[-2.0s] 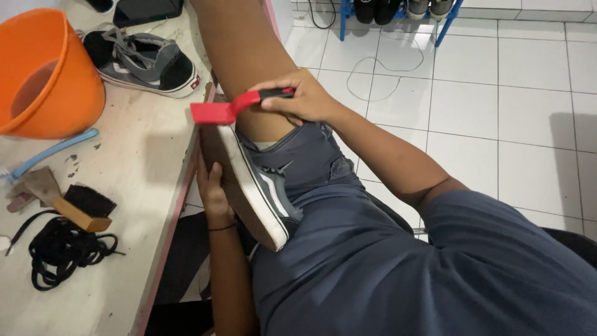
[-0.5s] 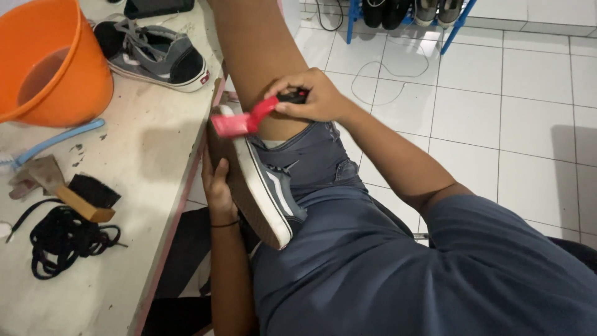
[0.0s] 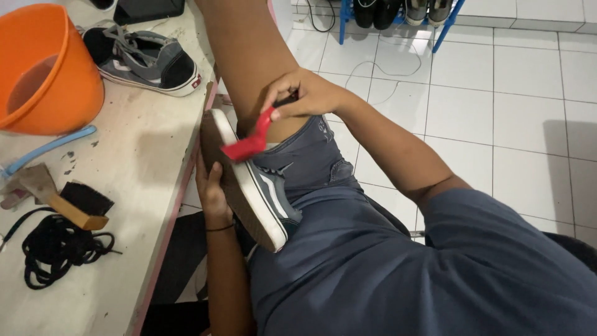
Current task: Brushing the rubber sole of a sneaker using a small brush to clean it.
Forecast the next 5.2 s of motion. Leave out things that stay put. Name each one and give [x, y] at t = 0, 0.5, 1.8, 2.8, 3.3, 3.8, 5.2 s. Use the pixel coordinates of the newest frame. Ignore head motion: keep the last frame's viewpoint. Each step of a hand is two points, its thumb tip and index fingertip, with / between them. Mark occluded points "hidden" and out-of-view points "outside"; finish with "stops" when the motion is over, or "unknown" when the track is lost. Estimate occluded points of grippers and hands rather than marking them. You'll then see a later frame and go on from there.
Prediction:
red brush with black grip: [260, 131] [253, 132] [256, 154] [252, 132] [254, 138] [260, 153] [275, 174]
left hand: [217, 155]/[195, 138] [216, 157]/[195, 141] [216, 154]/[209, 145] stops
right hand: [260, 111]/[252, 104] [262, 124]/[251, 112] [264, 150]/[251, 141] [269, 144]/[255, 138] [272, 146]/[261, 145] [274, 152]/[264, 150] [281, 163]/[266, 160]

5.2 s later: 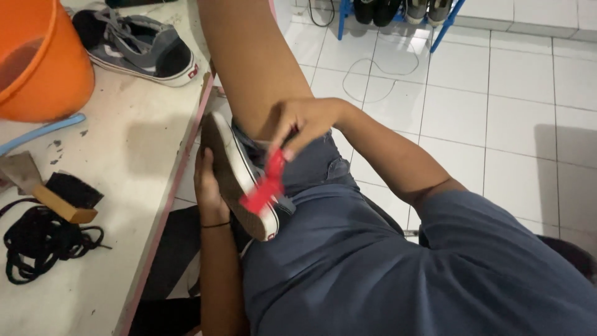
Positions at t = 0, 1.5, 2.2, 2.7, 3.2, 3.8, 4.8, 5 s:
red brush with black grip: [273, 170] [264, 169] [261, 164] [253, 154] [244, 139] [264, 168] [251, 146] [243, 129]
right hand: [280, 159]/[264, 155] [277, 162]/[260, 156] [279, 159]/[264, 156] [271, 157]/[257, 152] [264, 151]/[251, 145] [272, 157]/[256, 151] [269, 146]/[255, 139] [263, 144]/[249, 137]

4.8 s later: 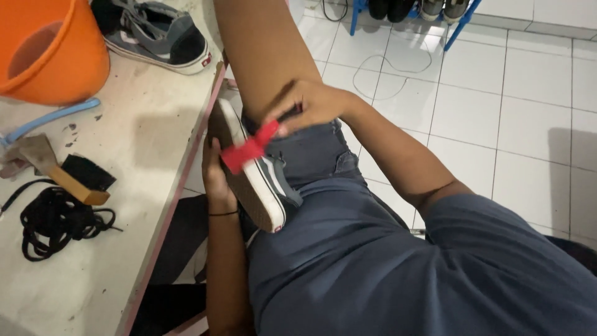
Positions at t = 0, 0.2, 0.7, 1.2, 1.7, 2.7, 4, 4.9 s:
red brush with black grip: [262, 137] [255, 120] [259, 133] [273, 157] [286, 169] [274, 151] [280, 147] [261, 122]
right hand: [281, 138]/[267, 131] [275, 135]/[261, 128] [276, 139]/[262, 132] [282, 148]/[268, 144] [291, 160]/[274, 158] [287, 145]/[273, 139] [283, 139]/[272, 131] [279, 138]/[268, 131]

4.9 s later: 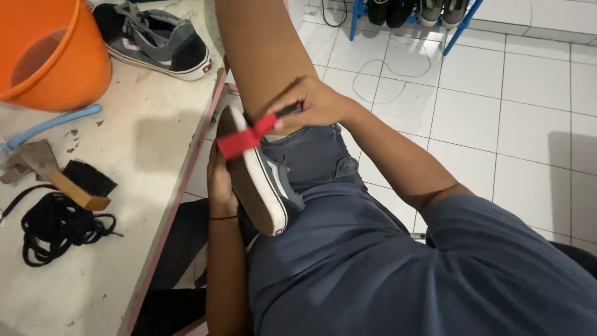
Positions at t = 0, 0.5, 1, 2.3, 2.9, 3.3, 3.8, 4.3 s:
red brush with black grip: [260, 128] [257, 122] [260, 128] [261, 139] [257, 144] [277, 157] stops

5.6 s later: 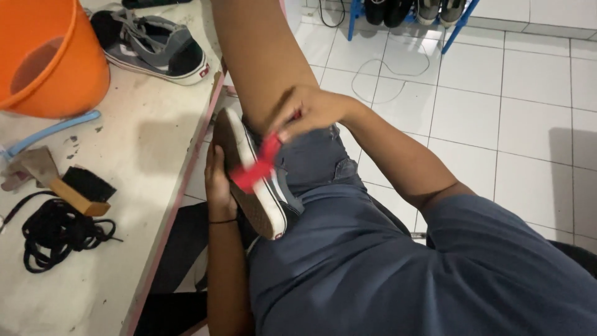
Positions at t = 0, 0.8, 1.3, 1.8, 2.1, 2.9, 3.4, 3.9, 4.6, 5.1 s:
red brush with black grip: [268, 154] [256, 133] [257, 137] [260, 145] [253, 129] [254, 136] [255, 135] [260, 141] [274, 161] [284, 170]
left hand: [217, 144]/[217, 133] [216, 152]/[216, 141] [221, 150]/[219, 138] [218, 152]/[219, 141] [217, 151]/[217, 138] [223, 152]/[225, 142] [218, 150]/[217, 139] [219, 148]/[218, 136] stops

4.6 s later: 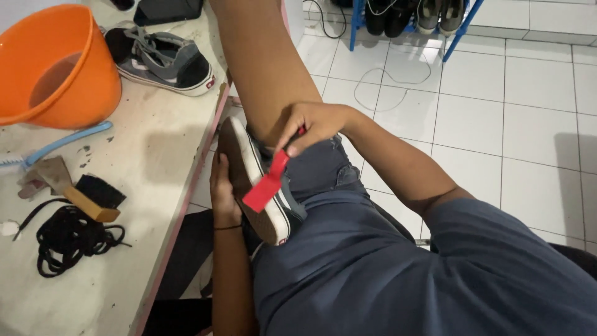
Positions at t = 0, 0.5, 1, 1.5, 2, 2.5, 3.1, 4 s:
red brush with black grip: [276, 169] [286, 177] [282, 173] [268, 161] [265, 145] [264, 138] [280, 169] [269, 156]
left hand: [224, 152]/[220, 139] [218, 157]/[221, 143] [221, 157]/[219, 144] [222, 157]/[221, 146] [218, 158]/[221, 146] [215, 157]/[221, 143] [217, 162]/[220, 147] [219, 163]/[224, 149]

